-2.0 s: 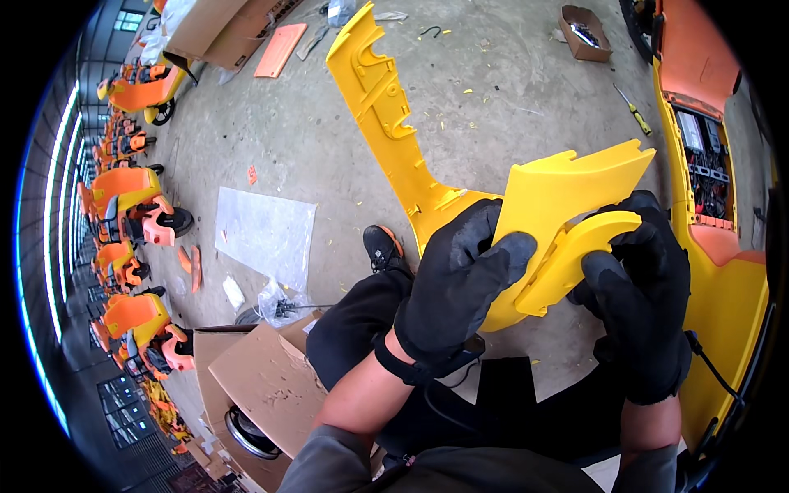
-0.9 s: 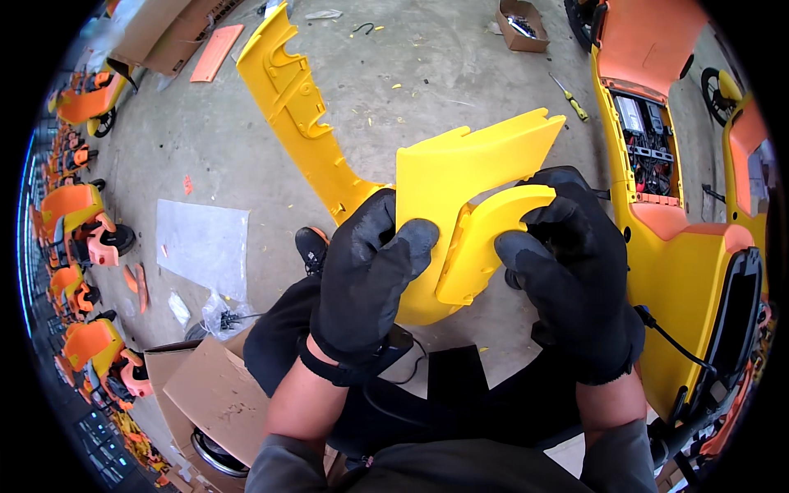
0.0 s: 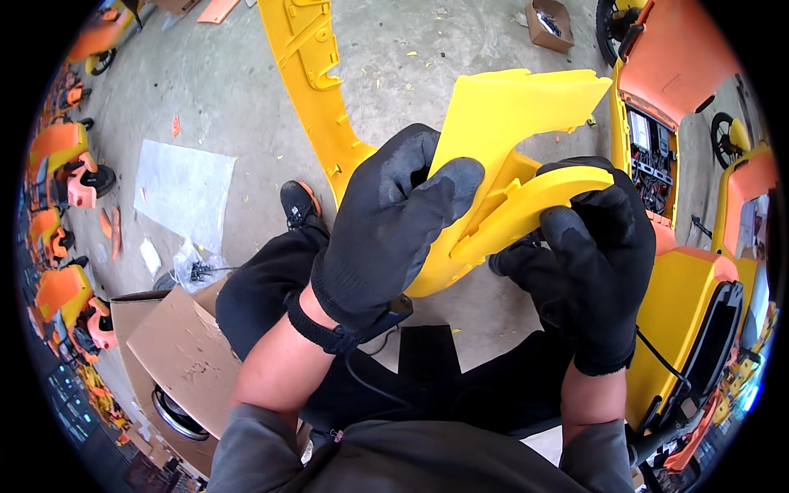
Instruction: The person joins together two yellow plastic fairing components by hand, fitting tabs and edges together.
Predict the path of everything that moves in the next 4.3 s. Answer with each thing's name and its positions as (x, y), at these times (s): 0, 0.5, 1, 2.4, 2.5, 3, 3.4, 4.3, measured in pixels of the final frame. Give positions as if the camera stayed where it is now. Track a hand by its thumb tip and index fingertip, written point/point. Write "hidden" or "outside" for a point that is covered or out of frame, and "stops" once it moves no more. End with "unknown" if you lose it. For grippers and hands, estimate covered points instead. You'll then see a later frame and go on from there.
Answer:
large U-shaped yellow fairing: (487, 142) (481, 137) (488, 137) (515, 124) (519, 124) (530, 126) (535, 134) (549, 177)
small curved yellow trim piece: (518, 210) (528, 205) (562, 230) (551, 222) (552, 222) (565, 223) (570, 214) (594, 211)
left hand: (471, 170)/(466, 173) (468, 165)/(468, 167) (475, 173)/(470, 172) (501, 188)/(505, 150) (504, 192)/(508, 153) (502, 213)/(508, 174) (518, 203)/(512, 186) (528, 246)/(522, 210)
right hand: (543, 218)/(553, 187) (559, 208)/(559, 181) (611, 196)/(578, 164) (578, 227)/(581, 142) (570, 230)/(584, 143) (555, 244)/(609, 155) (560, 224)/(593, 160) (537, 252)/(617, 182)

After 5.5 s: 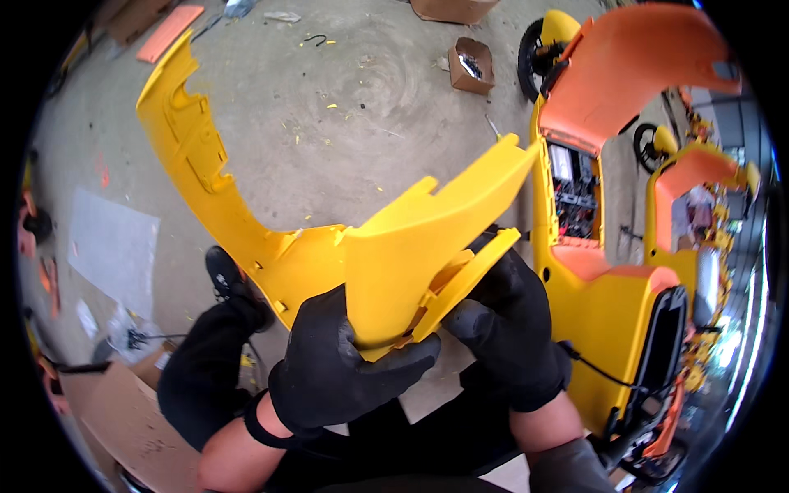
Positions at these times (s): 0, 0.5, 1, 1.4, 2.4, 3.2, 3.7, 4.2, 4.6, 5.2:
large U-shaped yellow fairing: (394, 271) (326, 246) (327, 224) (331, 225) (335, 230) (349, 252) (327, 248) (231, 220) (400, 265) (439, 265)
small curved yellow trim piece: (466, 281) (401, 307) (382, 329) (381, 329) (343, 321) (284, 304) (273, 286) (311, 261) (464, 282) (473, 302)
left hand: (433, 353)/(416, 290) (390, 359)/(368, 277) (315, 352)/(282, 291) (322, 347)/(287, 286) (322, 353)/(283, 275) (309, 353)/(280, 274) (270, 330)/(262, 271) (317, 322)/(303, 252) (391, 318)/(380, 279) (397, 282)/(397, 289)
right hand: (440, 318)/(449, 237) (415, 345)/(412, 280) (388, 368)/(400, 306) (391, 353)/(404, 308) (368, 353)/(387, 296) (349, 340)/(358, 313) (343, 328)/(351, 312) (378, 324)/(385, 268) (434, 326)/(439, 224) (428, 341)/(438, 266)

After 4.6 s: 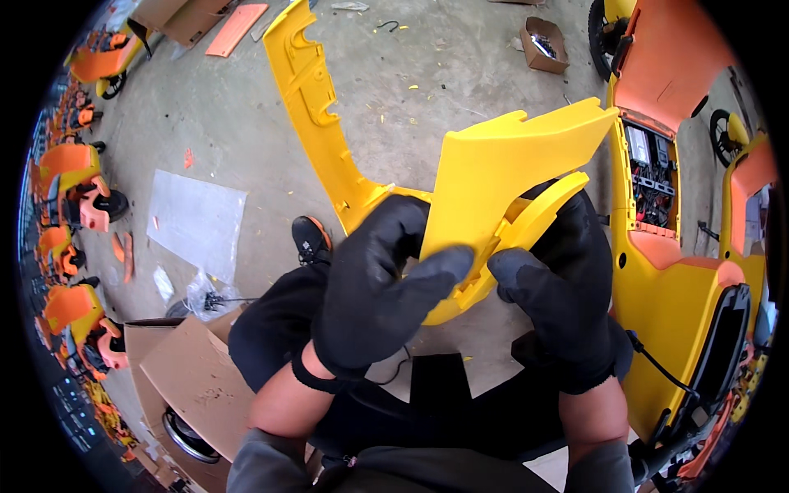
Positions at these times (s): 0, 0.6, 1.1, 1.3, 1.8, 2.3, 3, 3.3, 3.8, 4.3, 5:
large U-shaped yellow fairing: (469, 210) (501, 205) (514, 205) (535, 201) (525, 188) (526, 181) (483, 216) (489, 225) (443, 161) (409, 134) (375, 96)
small curved yellow trim piece: (528, 228) (536, 247) (532, 254) (534, 250) (506, 271) (509, 275) (538, 223) (558, 213) (514, 127) (460, 85) (452, 71)
left hand: (457, 258)/(451, 224) (460, 216)/(463, 229) (475, 204)/(485, 218) (491, 201)/(495, 218) (490, 225)/(495, 188) (480, 231)/(501, 177) (473, 258)/(468, 227) (490, 265)/(483, 231) (465, 199)/(460, 175) (427, 198)/(431, 168) (417, 216)/(400, 179)
right hand: (497, 268)/(506, 174) (490, 283)/(503, 211) (497, 277)/(510, 239) (515, 264)/(529, 225) (524, 243)/(525, 223) (533, 227)/(534, 229) (576, 188)/(571, 185) (611, 167)/(586, 149) (488, 227)/(499, 185) (456, 232)/(474, 192) (456, 237)/(478, 214)

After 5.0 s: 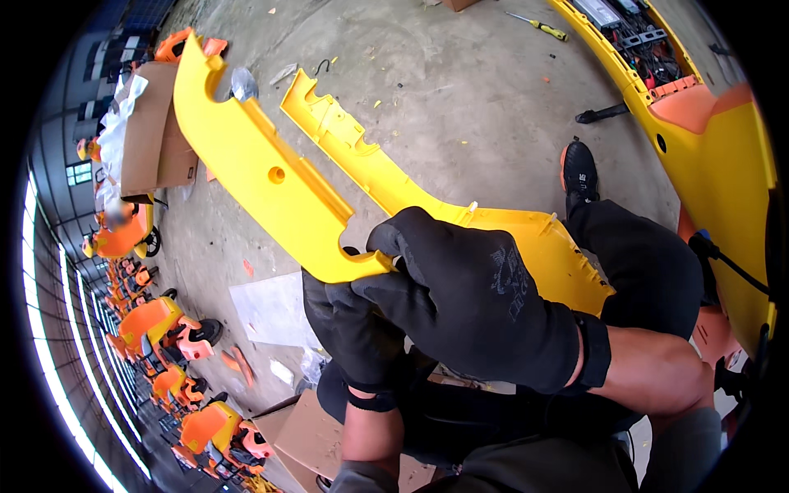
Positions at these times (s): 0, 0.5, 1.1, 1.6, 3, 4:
large U-shaped yellow fairing: (265, 210) (347, 226) (408, 303) (414, 301) (406, 300) (324, 221)
small curved yellow trim piece: (271, 166) (362, 134) (361, 191) (365, 203) (353, 173) (344, 171)
left hand: (347, 277)/(341, 241) (395, 259)/(379, 226) (363, 260)/(372, 223) (361, 263)/(378, 225) (367, 259)/(379, 230) (376, 271)/(370, 223)
right hand: (373, 285)/(388, 249) (427, 256)/(423, 219) (418, 242)/(405, 204) (412, 256)/(401, 212) (419, 246)/(413, 217) (430, 269)/(414, 238)

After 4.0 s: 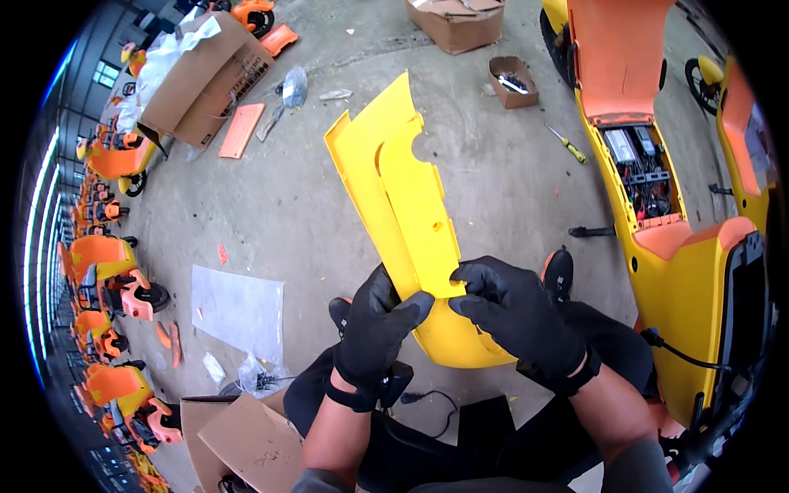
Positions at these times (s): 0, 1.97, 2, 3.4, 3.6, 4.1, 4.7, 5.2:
large U-shaped yellow fairing: (392, 240) (450, 271) (449, 272) (370, 243) (368, 245) (362, 244) (365, 243) (369, 249)
small curved yellow trim piece: (422, 210) (487, 274) (486, 275) (402, 234) (395, 232) (393, 233) (395, 232) (401, 233)
left hand: (424, 293)/(424, 257) (474, 313)/(463, 281) (474, 313)/(463, 281) (395, 262)/(398, 243) (389, 262)/(394, 243) stops
right hand: (462, 305)/(454, 279) (499, 243)/(492, 208) (499, 243)/(491, 208) (458, 287)/(453, 261) (457, 287)/(453, 261) (459, 284)/(454, 261) (459, 285)/(452, 259) (451, 294)/(450, 262)

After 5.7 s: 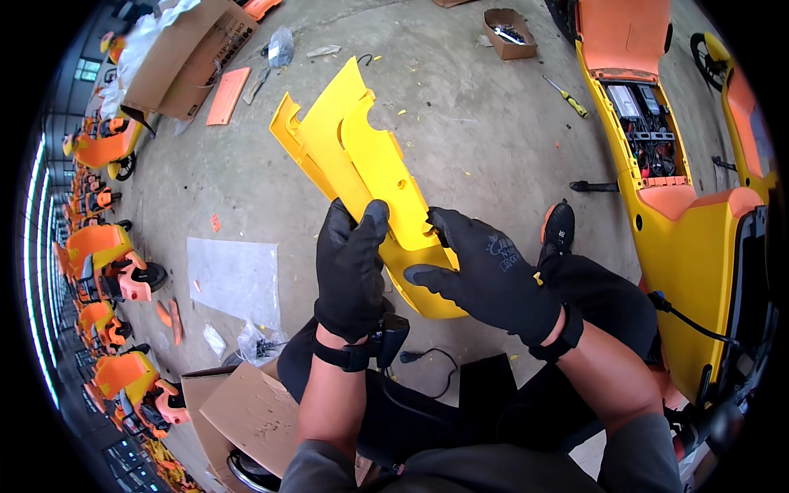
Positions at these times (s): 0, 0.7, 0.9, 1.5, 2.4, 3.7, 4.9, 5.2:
large U-shaped yellow fairing: (353, 191) (430, 184) (464, 210) (463, 349) (617, 202) (510, 177) (336, 259) (502, 203)
small curved yellow trim piece: (388, 175) (470, 165) (514, 142) (658, 120) (598, 132) (542, 69) (414, 193) (536, 104)
left hand: (376, 205)/(385, 189) (429, 218)/(427, 196) (380, 204)/(368, 183) (293, 200)/(334, 177) (516, 290)/(486, 250) (267, 209)/(301, 190) (320, 212)/(329, 188) (316, 191)/(338, 167)
right hand: (420, 273)/(433, 217) (451, 238)/(460, 183) (480, 211)/(494, 164) (654, 192)/(603, 108) (647, 143)/(615, 120) (580, 150)/(539, 88) (440, 340)/(462, 155) (560, 188)/(530, 109)

